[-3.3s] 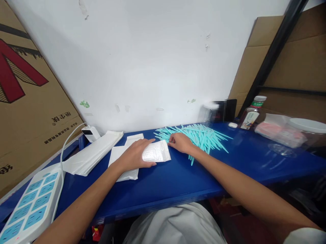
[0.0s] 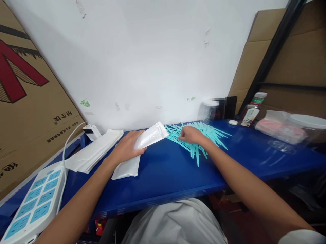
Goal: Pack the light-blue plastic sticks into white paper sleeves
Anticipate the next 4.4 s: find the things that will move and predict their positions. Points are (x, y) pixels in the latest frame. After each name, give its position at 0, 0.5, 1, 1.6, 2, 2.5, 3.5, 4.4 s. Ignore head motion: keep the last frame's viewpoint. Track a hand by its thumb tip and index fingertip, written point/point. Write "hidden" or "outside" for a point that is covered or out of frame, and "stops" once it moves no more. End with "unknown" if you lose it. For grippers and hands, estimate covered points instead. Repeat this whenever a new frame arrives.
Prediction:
white padded sleeve: (146, 139) (145, 139) (145, 140) (149, 143) (141, 131) (145, 138) (145, 140) (150, 143)
small bunch of light-blue plastic sticks: (174, 138) (178, 133) (176, 128) hidden hidden hidden hidden hidden
small bunch of light-blue plastic sticks: hidden hidden hidden hidden hidden hidden (170, 147) (170, 138)
left hand: (147, 148)/(146, 132) (146, 148)/(145, 131) (146, 149)/(146, 132) (149, 150)/(154, 134) (145, 138)/(139, 125) (147, 146)/(146, 133) (148, 147)/(146, 134) (149, 150)/(152, 136)
right hand: (180, 139)/(185, 141) (184, 133)/(189, 135) (186, 130)/(188, 133) (165, 139)/(164, 139) (178, 139)/(184, 139) (181, 136)/(190, 139) (172, 148)/(176, 150) (172, 137)/(177, 143)

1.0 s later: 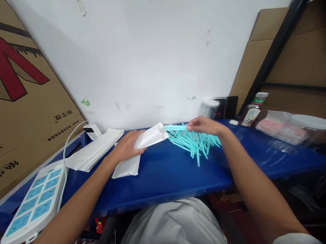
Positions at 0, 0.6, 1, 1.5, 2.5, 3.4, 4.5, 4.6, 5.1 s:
white padded sleeve: (146, 139) (150, 142) (141, 130) (145, 137) (146, 139) (150, 142) (124, 126) (128, 127) (146, 137)
small bunch of light-blue plastic sticks: hidden hidden hidden hidden (171, 146) (170, 138) hidden hidden hidden
left hand: (146, 149)/(146, 131) (150, 149)/(154, 133) (145, 138)/(140, 124) (147, 145)/(146, 132) (148, 147)/(146, 133) (149, 150)/(152, 136) (134, 128)/(126, 122) (137, 130)/(129, 122) (144, 145)/(145, 132)
right hand: (186, 129)/(189, 133) (166, 138)/(164, 138) (179, 139)/(185, 139) (182, 136)/(190, 139) (172, 148)/(176, 149) (173, 137)/(177, 143) (174, 125)/(174, 129) (172, 135)/(176, 137) (176, 145)/(183, 146)

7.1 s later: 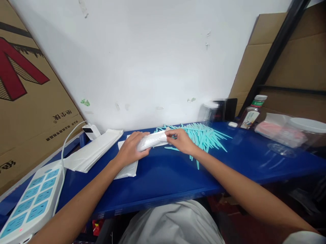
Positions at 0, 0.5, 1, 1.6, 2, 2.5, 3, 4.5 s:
white padded sleeve: (148, 142) (128, 127) (142, 134) (140, 150) (143, 154) (143, 152) (142, 149) (137, 133)
left hand: (148, 148)/(150, 134) (135, 132)/(126, 120) (147, 145)/(139, 128) (136, 158)/(140, 149) (141, 168)/(145, 143) (145, 164)/(147, 141) (144, 160)/(145, 139) (141, 139)/(137, 130)
right hand: (165, 138)/(161, 139) (172, 136)/(174, 138) (169, 143)/(173, 145) (168, 140)/(171, 141) (169, 141)/(171, 140) (170, 141)/(173, 144) (174, 137)/(181, 141) (170, 124)/(166, 125)

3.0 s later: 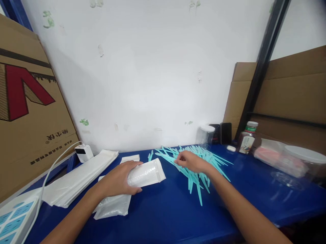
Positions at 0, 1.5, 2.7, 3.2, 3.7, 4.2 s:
white padded sleeve: (139, 176) (135, 158) (142, 170) stops
left hand: (140, 191)/(143, 164) (138, 165)/(135, 154) (141, 183)/(146, 161) stops
right hand: (173, 163)/(181, 167) (170, 149)/(165, 149) (170, 166)/(176, 168) (176, 181)/(183, 180) (178, 181)/(185, 181) (180, 173)/(185, 172)

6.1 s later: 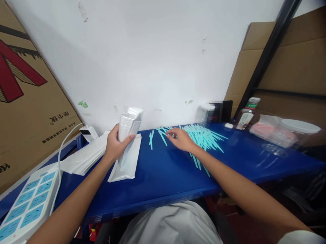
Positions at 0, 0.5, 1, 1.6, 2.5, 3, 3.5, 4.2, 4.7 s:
white padded sleeve: (127, 133) (145, 146) (143, 145) (142, 145) (141, 136) (166, 145) (160, 159) (160, 169) (161, 168)
small bunch of light-blue plastic sticks: hidden hidden (168, 134) (174, 126) hidden hidden hidden hidden hidden
left hand: (135, 134)/(130, 127) (149, 156)/(149, 139) (148, 152)/(147, 137) (148, 152)/(146, 137) (148, 144)/(143, 132) (153, 146)/(156, 145) (158, 149)/(159, 150) (151, 143)/(152, 141) (152, 144)/(146, 141)
right hand: (167, 136)/(165, 136) (168, 145)/(168, 143) (172, 137)/(177, 141) (182, 124)/(186, 128) (157, 142)/(157, 144) (171, 125)/(172, 127) (160, 140)/(157, 137) (164, 136)/(162, 135) (166, 137)/(161, 138)

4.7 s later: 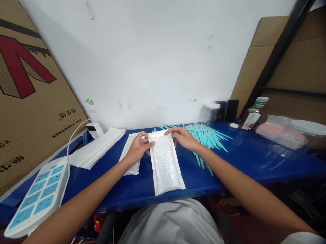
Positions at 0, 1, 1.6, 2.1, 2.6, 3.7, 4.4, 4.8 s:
white padded sleeve: (166, 163) hidden (130, 158) stops
white padded sleeve: (97, 147) (97, 147) (100, 145) (110, 134) (146, 142) (137, 142) stops
small bunch of light-blue plastic sticks: (154, 130) (154, 130) (154, 130) (154, 136) hidden (169, 141) (169, 138) (171, 123)
right hand: (170, 135)/(165, 135) (169, 137)/(167, 137) (161, 146)/(153, 140) (158, 145)/(159, 147) (163, 143)/(163, 143) (175, 141)/(177, 143) (176, 138)/(178, 141) (176, 127)/(176, 130)

